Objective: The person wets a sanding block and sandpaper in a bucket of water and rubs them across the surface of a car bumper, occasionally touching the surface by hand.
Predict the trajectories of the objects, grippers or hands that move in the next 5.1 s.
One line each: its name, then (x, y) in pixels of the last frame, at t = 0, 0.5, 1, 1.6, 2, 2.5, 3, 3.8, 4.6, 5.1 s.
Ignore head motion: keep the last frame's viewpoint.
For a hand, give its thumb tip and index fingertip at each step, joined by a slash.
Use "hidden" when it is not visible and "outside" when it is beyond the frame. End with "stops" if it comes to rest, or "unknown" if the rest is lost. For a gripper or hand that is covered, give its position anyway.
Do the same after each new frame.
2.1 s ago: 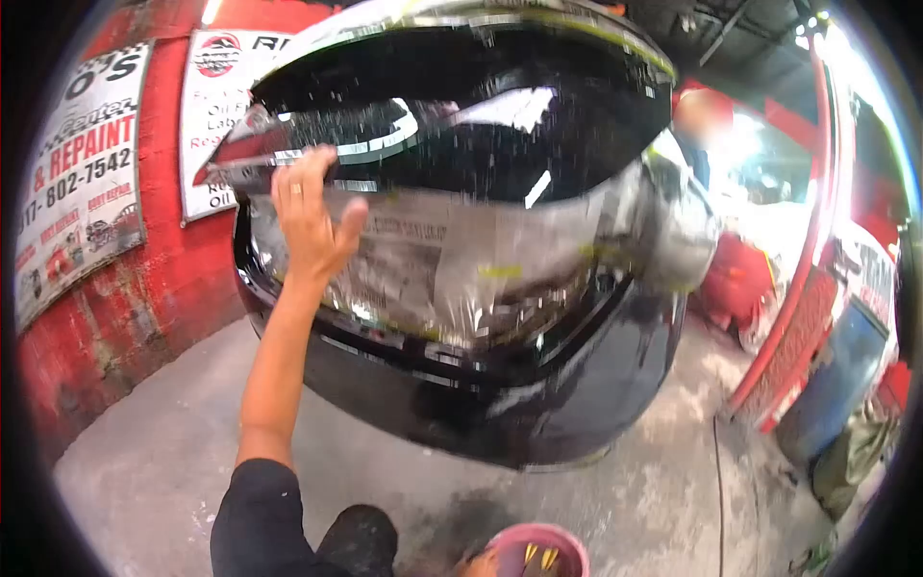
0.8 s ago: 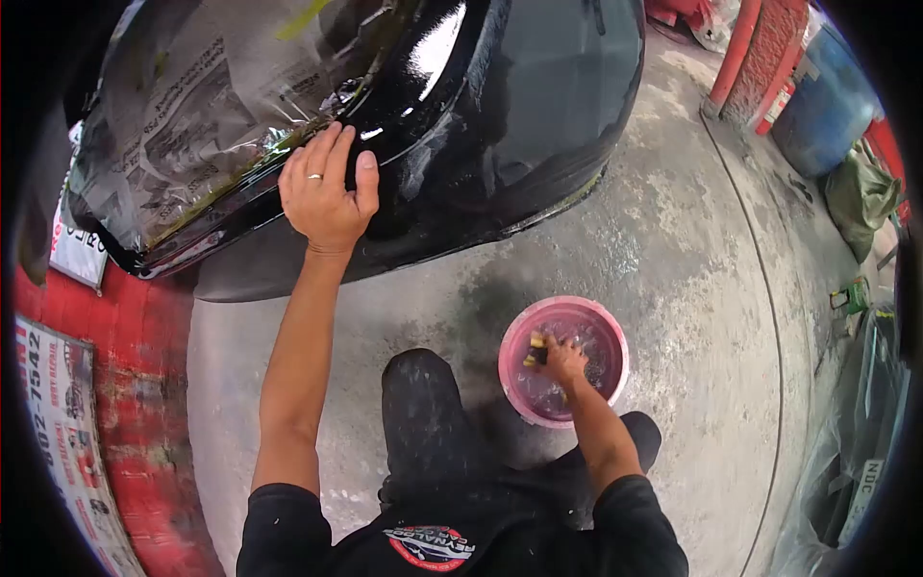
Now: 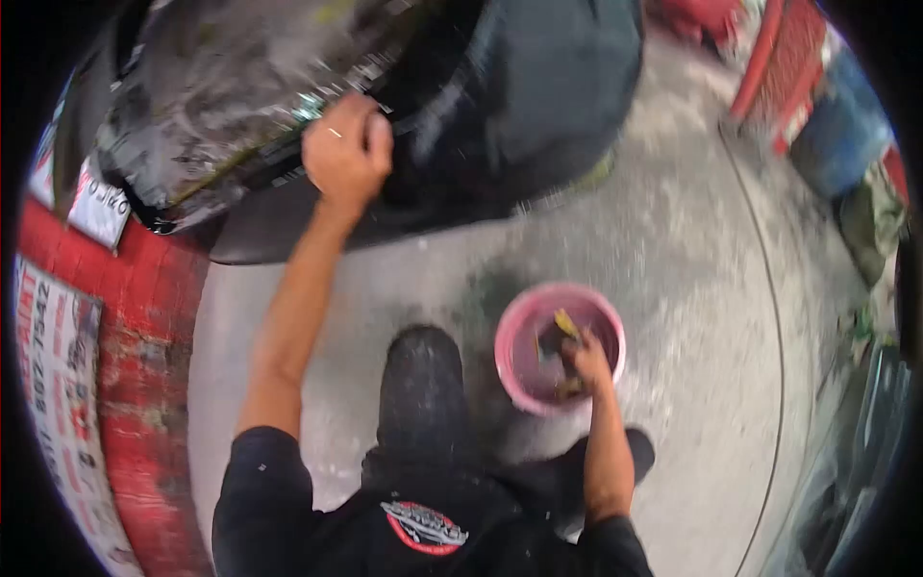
gray sandpaper with yellow backing: (564, 325) (597, 315) (586, 344) (609, 333) (589, 270) (550, 175) (575, 193) (642, 156) (615, 151) (552, 174)
dark sanding block: (554, 339) (559, 341) (545, 347) (548, 346) (543, 305) (533, 243) hidden hidden hidden hidden
left hand: (377, 120)/(373, 104) (547, 332)/(538, 317) (539, 343)/(534, 335) (546, 335)/(540, 315) (477, 106)/(494, 49) (489, 60)/(510, 22) (475, 71)/(489, 20) (468, 71)/(476, 14) (478, 71)/(493, 17) (475, 78)/(490, 25)
right hand: (564, 349)/(571, 329) (573, 337)/(565, 336) (548, 355)/(556, 338) (530, 359)/(546, 337) (535, 367)/(547, 352) (550, 219)/(567, 222) (504, 208)/(529, 206) (599, 165)/(611, 162) (557, 174)/(578, 171) (500, 189)/(529, 192)

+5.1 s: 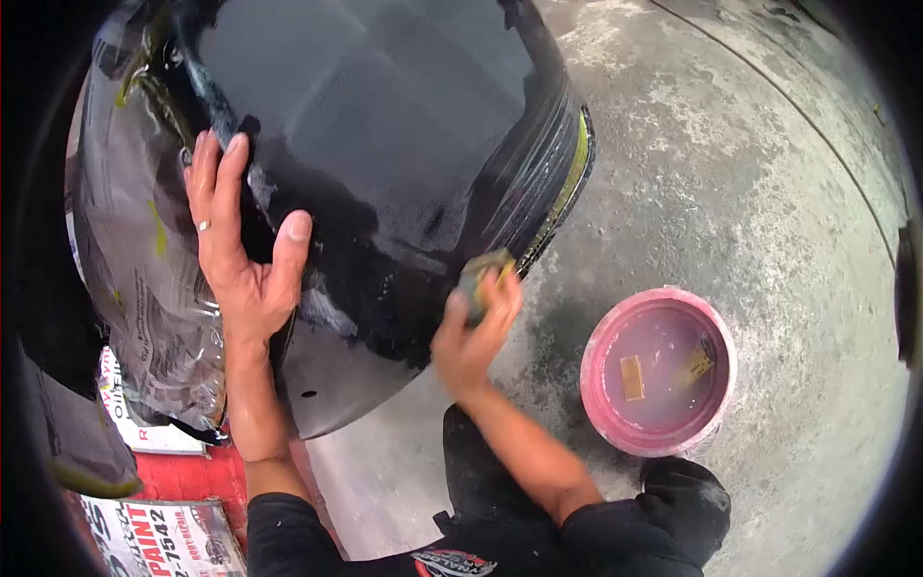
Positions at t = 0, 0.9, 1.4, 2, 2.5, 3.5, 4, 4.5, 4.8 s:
gray sandpaper with yellow backing: (485, 280) (559, 88) (478, 208) (573, 135) (504, 261) (569, 71) (533, 146) (435, 247) (479, 229)
left hand: (297, 209)/(239, 139) (246, 199)/(210, 133) (254, 198)/(214, 134) (261, 195)/(218, 135) (263, 200)/(219, 141) (274, 196)/(217, 132) stops
right hand: (471, 275)/(508, 252) (522, 158)/(549, 119) (467, 246)/(478, 203) (538, 173)/(566, 159) (485, 257)/(525, 229) (548, 109)/(565, 81) (497, 195)/(531, 154) (443, 242)/(458, 202) (464, 252)/(490, 217)

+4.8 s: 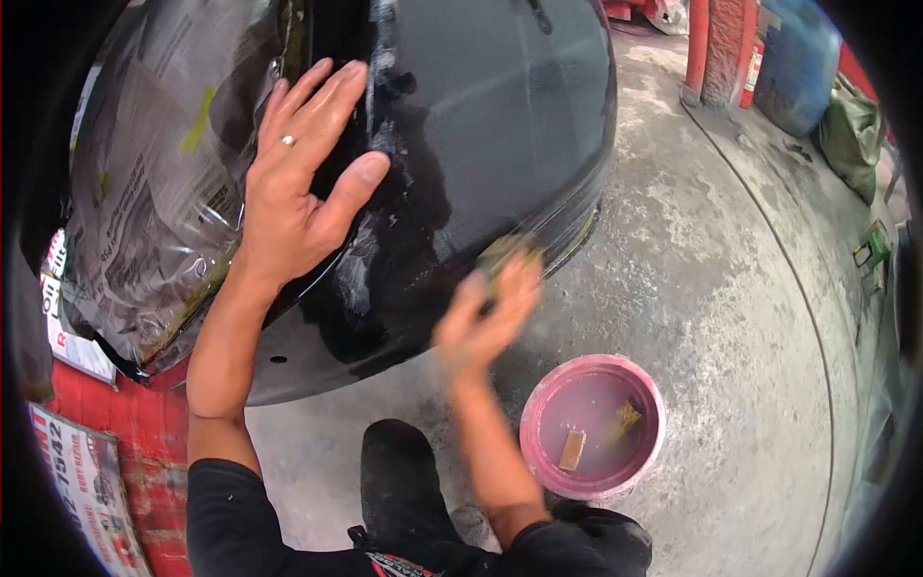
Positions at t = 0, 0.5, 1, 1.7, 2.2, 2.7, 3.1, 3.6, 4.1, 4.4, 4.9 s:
gray sandpaper with yellow backing: (505, 260) (477, 313) (586, 234) (558, 208) (574, 397) (613, 357) (548, 113) (604, 75) (522, 173) (596, 361) (606, 401)
right hand: (486, 275)/(518, 253) (466, 305)/(500, 293) (545, 250)/(570, 243) (538, 225)/(572, 198) (568, 405)/(576, 399) (605, 367)/(614, 345) (507, 152)/(544, 112) (572, 90)/(609, 80) (491, 193)/(537, 158) (594, 391)/(585, 357) unknown

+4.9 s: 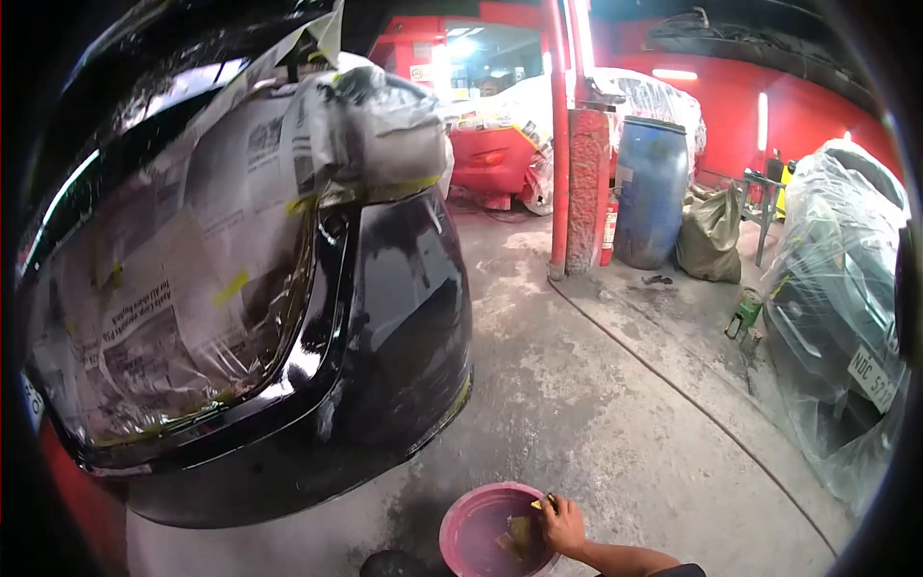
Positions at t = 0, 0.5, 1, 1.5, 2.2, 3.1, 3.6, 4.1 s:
gray sandpaper with yellow backing: (495, 496) (509, 519) (525, 543) (493, 562) (491, 562) (495, 562) (534, 557) (540, 549)
dark sanding block: hidden hidden (532, 542) (495, 561) (492, 562) (496, 564) hidden hidden

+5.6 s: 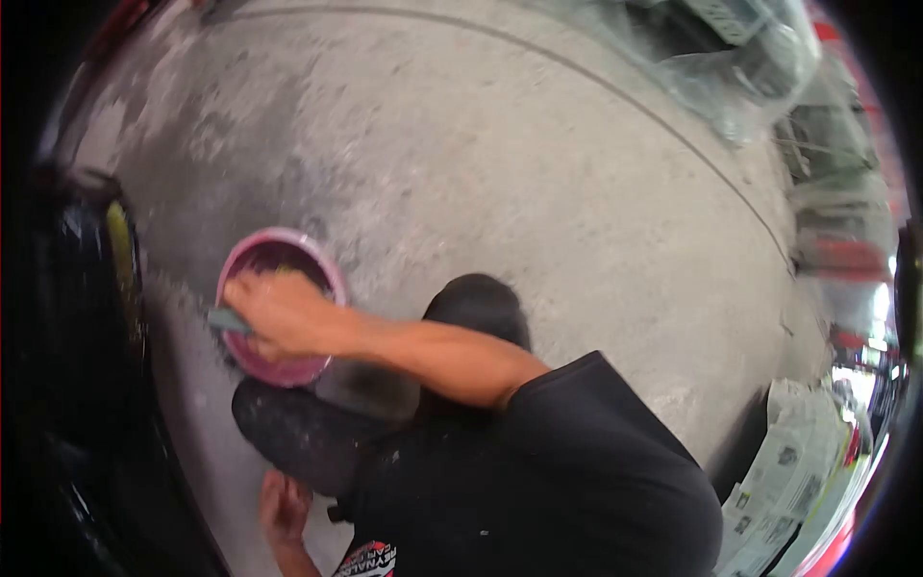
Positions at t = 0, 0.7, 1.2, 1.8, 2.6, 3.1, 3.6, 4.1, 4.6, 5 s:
gray sandpaper with yellow backing: (231, 320) (246, 280) (240, 296) (229, 299) (227, 296) (323, 284) (203, 333) (196, 329) (185, 370) (173, 387)
dark sanding block: hidden (246, 261) (238, 278) (239, 294) (259, 295) (250, 322) (242, 350) (235, 336) (212, 310) (176, 371)
left hand: (267, 484)/(283, 489) (339, 556)/(353, 558) outside (336, 544)/(326, 547) (231, 305)/(229, 292) (315, 293)/(309, 294) (218, 349)/(212, 339) (207, 349)/(203, 350) (183, 375)/(180, 366) (164, 387)/(161, 363)
right hand: (259, 338)/(243, 303) (262, 303)/(263, 267) (260, 321)/(252, 282) (233, 329)/(243, 291) (223, 299)/(210, 286) (304, 297)/(299, 275) (224, 348)/(201, 322) (218, 339)/(194, 320) (192, 307)/(192, 287) (182, 385)/(164, 357)

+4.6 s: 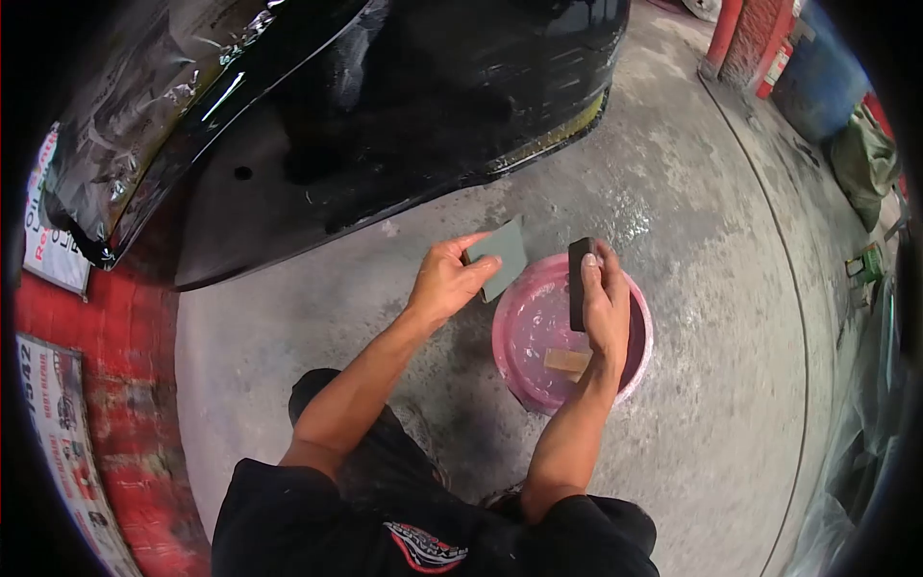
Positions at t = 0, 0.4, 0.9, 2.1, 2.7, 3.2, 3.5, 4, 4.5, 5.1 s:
gray sandpaper with yellow backing: (499, 257) (489, 253) (488, 247) (518, 240) (531, 303) (568, 336) (558, 277) (500, 64) outside outside
dark sanding block: (581, 283) (517, 259) (513, 244) (511, 287) (525, 345) (626, 221) (593, 257) (590, 242) (564, 235) (558, 248)
left hand: (498, 260)/(495, 244) (491, 243)/(507, 226) (447, 211)/(517, 215) (483, 232)/(496, 210) (533, 331)/(556, 272) (568, 347)/(563, 325) (559, 354)/(560, 348) (484, 105)/(524, 69) (420, 15)/outside outside
right hand: (586, 261)/(589, 245) (501, 270)/(526, 236) (495, 277)/(527, 233) (540, 249)/(529, 253) (546, 286)/(520, 265) (606, 230)/(617, 225) (591, 252)/(600, 263) (577, 245)/(588, 247) (553, 240)/(563, 237) (550, 240)/(560, 249)

